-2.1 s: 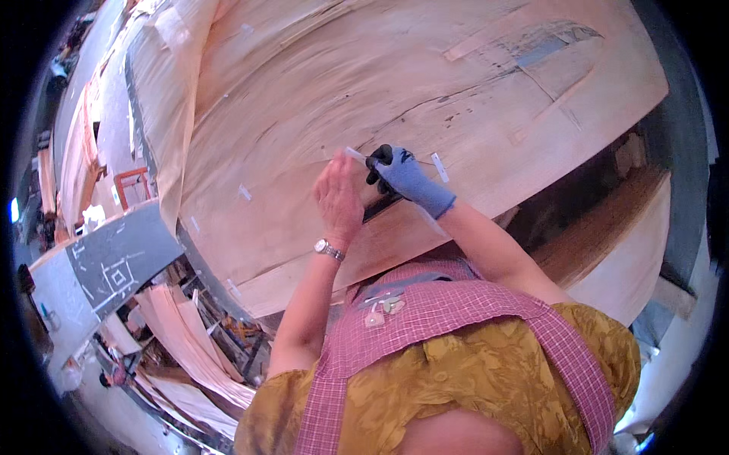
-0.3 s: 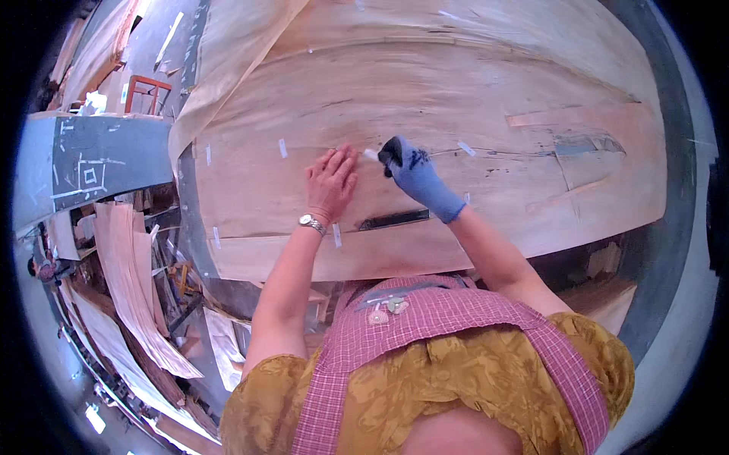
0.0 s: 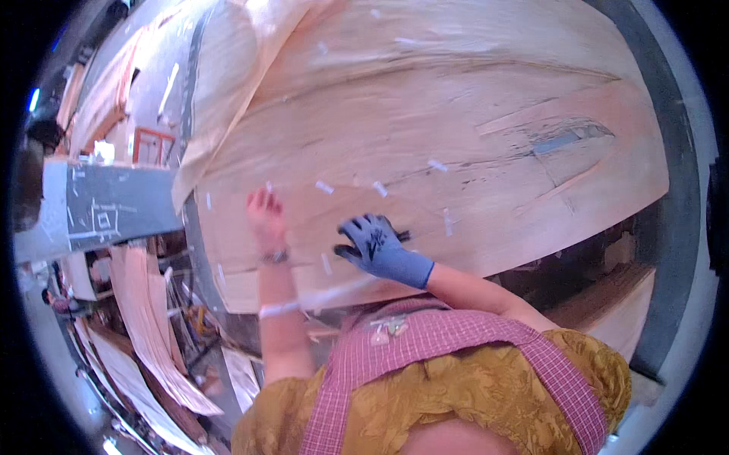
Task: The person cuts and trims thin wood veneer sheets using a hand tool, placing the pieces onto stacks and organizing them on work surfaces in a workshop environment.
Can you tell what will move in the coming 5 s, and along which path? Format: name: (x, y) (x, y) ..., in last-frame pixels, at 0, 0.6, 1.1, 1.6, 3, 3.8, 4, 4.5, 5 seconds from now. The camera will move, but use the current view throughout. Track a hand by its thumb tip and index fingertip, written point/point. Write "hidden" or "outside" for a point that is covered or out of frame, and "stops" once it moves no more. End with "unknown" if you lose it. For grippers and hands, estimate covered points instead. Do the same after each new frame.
small veneer knife: (399, 237) (418, 257) (586, 189) (613, 146) (622, 108) (605, 188) (607, 189) (608, 163) (605, 30)
long white tape strip: (313, 300) (396, 376) (498, 269) hidden (601, 216) (558, 227) (579, 239) (599, 234) (591, 221)
pink veneer patch sheet: hidden (565, 99) (565, 99) (565, 99) (582, 93) (547, 135) (550, 133) (565, 127) (552, 118)
narrow curled veneer strip: (564, 185) (564, 185) (564, 185) (591, 167) (566, 158) (495, 185) (503, 198) (502, 192) (442, 142)
left hand: (251, 199)/(247, 195) (388, 221)/(375, 195) (548, 194)/(546, 171) (554, 188)/(553, 184) (594, 131)/(588, 120) (552, 124)/(544, 125) (563, 131)/(554, 128) (576, 117)/(573, 123) (595, 82)/(574, 73)
right hand: (337, 258)/(345, 244) (430, 253)/(424, 247) (583, 194)/(586, 185) (609, 148)/(615, 133) (624, 112)/(622, 109) (607, 185)/(603, 179) (608, 186)/(603, 174) (608, 174)/(605, 136) (608, 59)/(594, 46)

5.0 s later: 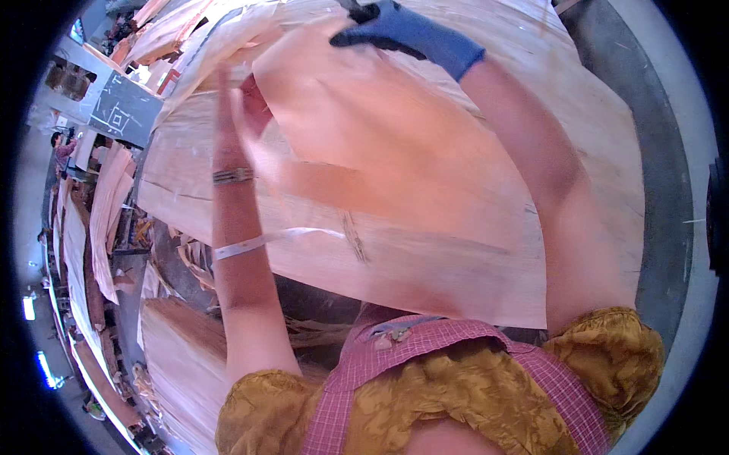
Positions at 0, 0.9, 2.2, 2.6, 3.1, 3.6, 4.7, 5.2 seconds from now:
small veneer knife: (355, 10) (599, 156) (519, 225) (505, 221) (433, 187) (269, 162) (397, 204) (534, 229)
long white tape strip: (279, 235) (336, 315) (342, 273) (336, 267) (328, 282) (310, 275) (281, 267) (266, 259)
pink veneer patch sheet: (382, 148) (494, 135) (404, 161) (387, 158) (374, 155) (307, 140) stops
narrow curled veneer strip: (245, 136) (515, 106) stops
left hand: (236, 72)/(267, 71) (371, 230)/(362, 226) (326, 174)/(327, 184) (306, 173)/(307, 183) (294, 178)/(280, 175) (269, 174)/(260, 164) (298, 174)/(283, 153) (283, 173)/(272, 153)
right hand: (339, 43)/(357, 38) (596, 159)/(601, 151) (511, 215)/(509, 222) (494, 216)/(493, 223) (430, 195)/(429, 184) (277, 171)/(279, 163) (409, 215)/(405, 205) (538, 231)/(536, 229)

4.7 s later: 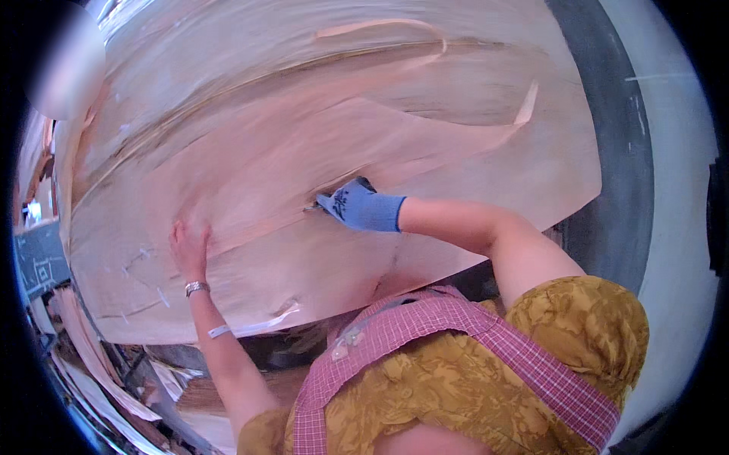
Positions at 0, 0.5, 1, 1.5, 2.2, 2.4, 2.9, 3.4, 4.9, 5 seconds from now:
small veneer knife: (319, 204) (476, 149) (503, 71) (154, 228) (155, 203) (156, 199) (193, 163) (246, 135) (471, 145) (481, 145)
long white tape strip: (256, 326) (239, 326) (266, 322) (260, 318) (229, 321) (225, 315) (229, 313) (239, 297) (265, 280) (266, 278)
left hand: (207, 230)/(180, 219) (194, 236)/(172, 224) (205, 227)/(171, 213) (193, 222)/(172, 220) (169, 221)/(140, 221) (170, 218)/(137, 212) (173, 223)/(153, 201) (219, 181)/(195, 158) (277, 165)/(260, 128) (278, 165)/(261, 128)
right hand: (338, 209)/(328, 199) (481, 150)/(477, 148) (509, 80)/(501, 75) (157, 217)/(152, 219) (161, 202)/(160, 201) (166, 210)/(159, 210) (206, 158)/(202, 152) (256, 137)/(257, 132) (483, 148)/(482, 144) (490, 149)/(488, 145)

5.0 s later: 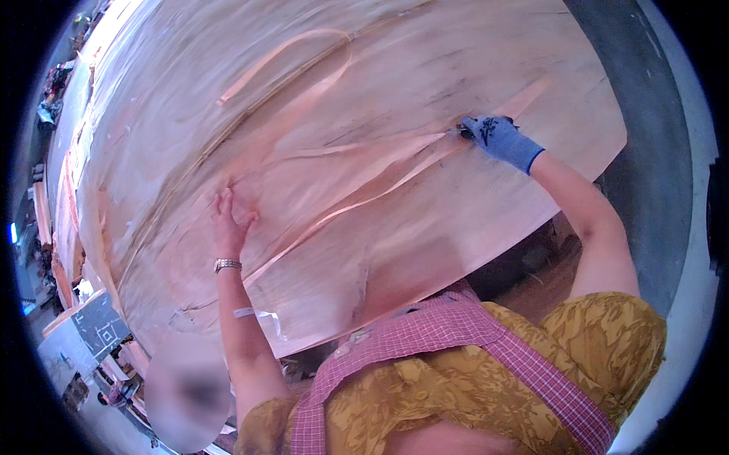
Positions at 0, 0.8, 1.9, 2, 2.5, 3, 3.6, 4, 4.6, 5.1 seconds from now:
small veneer knife: (460, 130) (264, 123) (622, 168) (594, 162) (603, 165) (494, 147) (406, 198) (271, 280) (468, 162) (462, 155)
long white tape strip: (269, 316) (273, 304) (276, 304) (275, 305) (275, 301) (273, 307) (270, 295) (284, 322) (422, 199) (435, 194)
narrow curled veneer strip: (308, 35) (308, 35) (567, 77) (631, 233) hidden hidden hidden hidden hidden hidden
long thin veneer trimming: (370, 199) (370, 199) (370, 199) (370, 199) (435, 153) (418, 186) (511, 283) hidden hidden hidden
left hand: (255, 216)/(230, 189) (263, 205)/(225, 188) (263, 203)/(232, 184) (260, 205)/(231, 187) (256, 209)/(225, 187) (256, 209)/(226, 189) (261, 208)/(230, 190) (266, 206)/(230, 186) (274, 198)/(255, 176) (434, 183)/(439, 157)
right hand: (472, 131)/(469, 126) (269, 136)/(270, 114) (605, 154)/(613, 142) (582, 156)/(589, 140) (576, 159)/(577, 145) (501, 154)/(495, 143) (422, 203)/(412, 189) (270, 303)/(270, 300) (451, 164)/(446, 164) (460, 161)/(466, 161)

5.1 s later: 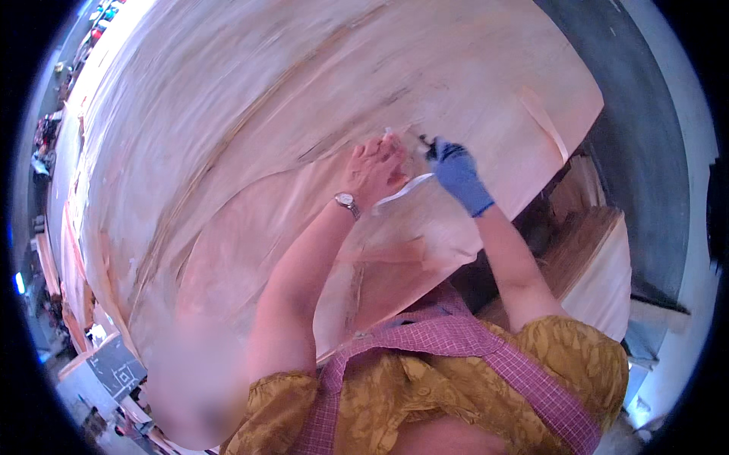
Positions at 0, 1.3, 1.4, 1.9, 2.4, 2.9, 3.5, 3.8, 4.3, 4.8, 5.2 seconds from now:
small veneer knife: (427, 144) (273, 280) (282, 276) (298, 250) (216, 285) (186, 250) (227, 306) (236, 313) (188, 319) (199, 318) (189, 308)
long white tape strip: (408, 188) (292, 329) (297, 318) (303, 262) (236, 313) (204, 265) (233, 321) (240, 320) (197, 328) (208, 327) hidden
left hand: (401, 176)/(401, 150) (240, 226)/(223, 207) (238, 226)/(221, 207) (288, 291)/(282, 275) (194, 287)/(180, 271) (197, 287)/(177, 276) (196, 297)/(188, 285) (237, 337)/(226, 325) (221, 347)/(197, 344) (224, 343)/(195, 338) (225, 339)/(198, 332)
right hand: (425, 151)/(433, 150) (266, 299)/(271, 297) (276, 292)/(280, 291) (302, 266)/(308, 254) (217, 300)/(222, 294) (189, 263)/(198, 251) (229, 319)/(233, 318) (240, 321)/(243, 316) (194, 327)/(197, 323) (204, 325)/(204, 313) (194, 319)/(200, 314)

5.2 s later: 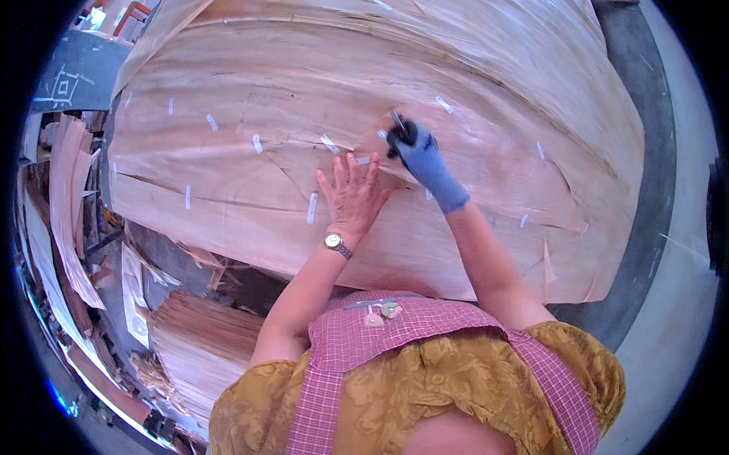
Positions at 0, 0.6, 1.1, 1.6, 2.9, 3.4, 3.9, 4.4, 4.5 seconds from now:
small veneer knife: (399, 123) (428, 122) (537, 252) hidden (251, 202) (157, 120) (167, 47) (181, 45) (177, 58)
large folded veneer offcut: (165, 28) (165, 28) (165, 28) outside (47, 143) (75, 82) hidden hidden hidden
long bamboo stick: (421, 40) (421, 40) (421, 40) (421, 40) (421, 40) (421, 40) (421, 40) (329, 58) (330, 65)
left hand: (384, 193)/(377, 154) (399, 134)/(399, 96) (374, 145)/(379, 115) outside unknown
right hand: (384, 136)/(392, 141) (423, 129)/(437, 129) (532, 253)/(540, 249) (487, 353)/(491, 356) (241, 200)/(247, 194) (151, 119)/(158, 114) (162, 42)/(169, 54) (180, 39)/(185, 49) (177, 49)/(182, 60)

